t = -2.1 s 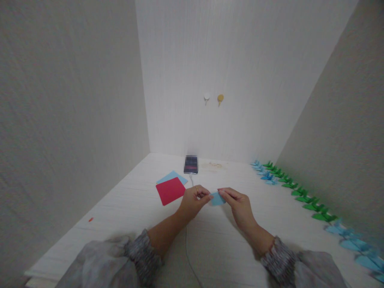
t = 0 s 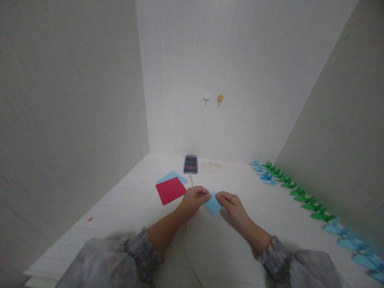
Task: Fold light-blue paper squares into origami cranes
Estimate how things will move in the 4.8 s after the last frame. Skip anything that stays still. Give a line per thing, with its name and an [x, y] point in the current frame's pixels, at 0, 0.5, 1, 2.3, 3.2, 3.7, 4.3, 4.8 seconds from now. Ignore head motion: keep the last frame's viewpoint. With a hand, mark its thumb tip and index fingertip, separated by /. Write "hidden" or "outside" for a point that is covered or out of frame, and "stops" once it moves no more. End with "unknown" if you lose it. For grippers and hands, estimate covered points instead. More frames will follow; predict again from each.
folded light-blue paper: [213, 204] [208, 206] [208, 203] [209, 207] [209, 207] [210, 208] [211, 211] [209, 213]
right hand: [217, 196]/[215, 203] [215, 197]/[215, 208] [217, 194]/[214, 193] [215, 199]/[209, 198] [218, 202]/[214, 201] [220, 200]/[215, 199] [219, 202]/[214, 205] [215, 199]/[212, 204]

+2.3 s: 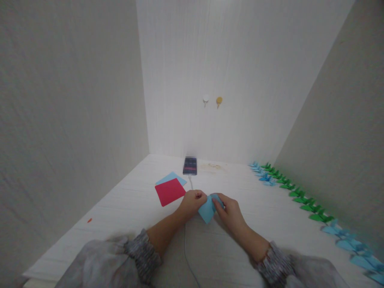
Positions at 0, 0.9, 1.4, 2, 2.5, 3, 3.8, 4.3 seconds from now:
folded light-blue paper: [209, 208] [209, 208] [210, 209] [210, 213] [208, 214] [208, 214] [208, 217] [208, 214]
left hand: [207, 197]/[207, 202] [208, 197]/[207, 202] [209, 198]/[211, 201] [212, 199]/[211, 204] [211, 200]/[209, 202] stops
right hand: [214, 201]/[208, 199] [218, 203]/[214, 203] [219, 202]/[214, 200] [218, 204]/[214, 206] [214, 200]/[212, 205] [216, 200]/[213, 206] [215, 203]/[212, 208] [220, 199]/[219, 206]

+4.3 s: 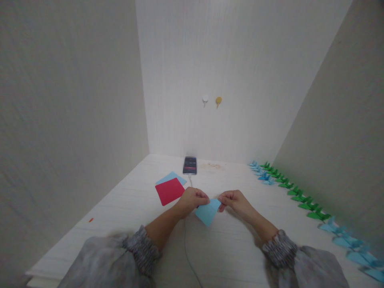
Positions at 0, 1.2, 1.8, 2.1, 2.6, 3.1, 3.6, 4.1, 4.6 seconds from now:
folded light-blue paper: [208, 212] [208, 211] [212, 207] [212, 207] [210, 198] [213, 196] [211, 200] [208, 207] [206, 207]
left hand: [210, 201]/[209, 202] [210, 202]/[209, 202] [211, 200]/[209, 199] [210, 201]/[208, 199] [207, 194]/[203, 193] [208, 191]/[209, 196] [208, 195]/[208, 196] [207, 196]/[206, 203] [204, 196]/[201, 203]
right hand: [219, 198]/[218, 205] [220, 197]/[219, 201] [215, 199]/[215, 203] [214, 199]/[213, 201] [218, 197]/[213, 189] [217, 198]/[211, 197] [214, 197]/[211, 196] [212, 199]/[206, 197] [215, 207]/[206, 199]

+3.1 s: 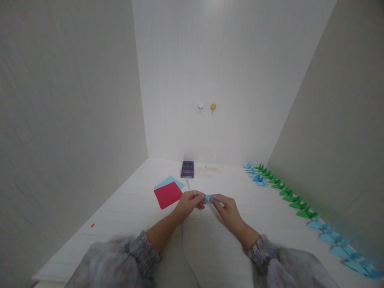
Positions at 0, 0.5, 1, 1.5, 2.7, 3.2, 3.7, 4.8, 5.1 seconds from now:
folded light-blue paper: [209, 199] [207, 203] [205, 209] [203, 209] stops
left hand: [204, 194]/[206, 199] [205, 198]/[204, 199] [203, 199]/[203, 206] [201, 199]/[198, 206] [201, 199]/[201, 206] stops
right hand: [214, 200]/[208, 200] [210, 200]/[207, 199] [209, 202]/[203, 199] [211, 209]/[203, 202] [212, 209]/[204, 204] [212, 210]/[202, 205] [212, 212]/[202, 207] [211, 212]/[202, 208] [212, 210]/[204, 207]

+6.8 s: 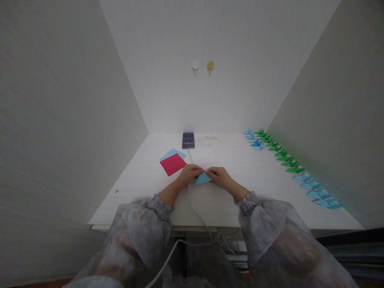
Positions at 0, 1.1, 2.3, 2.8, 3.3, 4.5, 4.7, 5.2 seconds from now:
right hand: [206, 173]/[206, 177] [209, 176]/[208, 180] [212, 177]/[213, 182] [212, 178]/[215, 182] [212, 179]/[216, 183] [212, 178]/[214, 182] [217, 179]/[218, 183] [210, 176]/[211, 180]

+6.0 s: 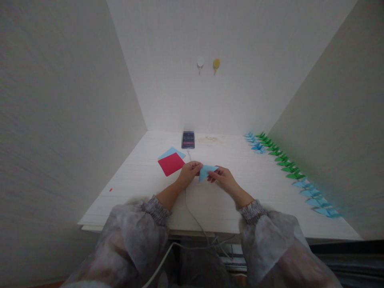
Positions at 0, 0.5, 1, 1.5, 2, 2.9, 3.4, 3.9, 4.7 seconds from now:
left hand: [202, 165]/[203, 167] [207, 170]/[207, 169] [208, 172]/[207, 168] [207, 170]/[206, 168] [207, 170]/[205, 168] [208, 169]/[209, 171] [207, 171]/[206, 171] [208, 173]/[208, 173] [208, 170]/[208, 172]
right hand: [210, 172]/[210, 174] [210, 171]/[210, 172] [208, 175]/[208, 171] [209, 174]/[208, 170] [210, 173]/[209, 170] [214, 173]/[207, 169] [214, 170]/[209, 164] [210, 171]/[208, 172] [210, 171]/[208, 173]

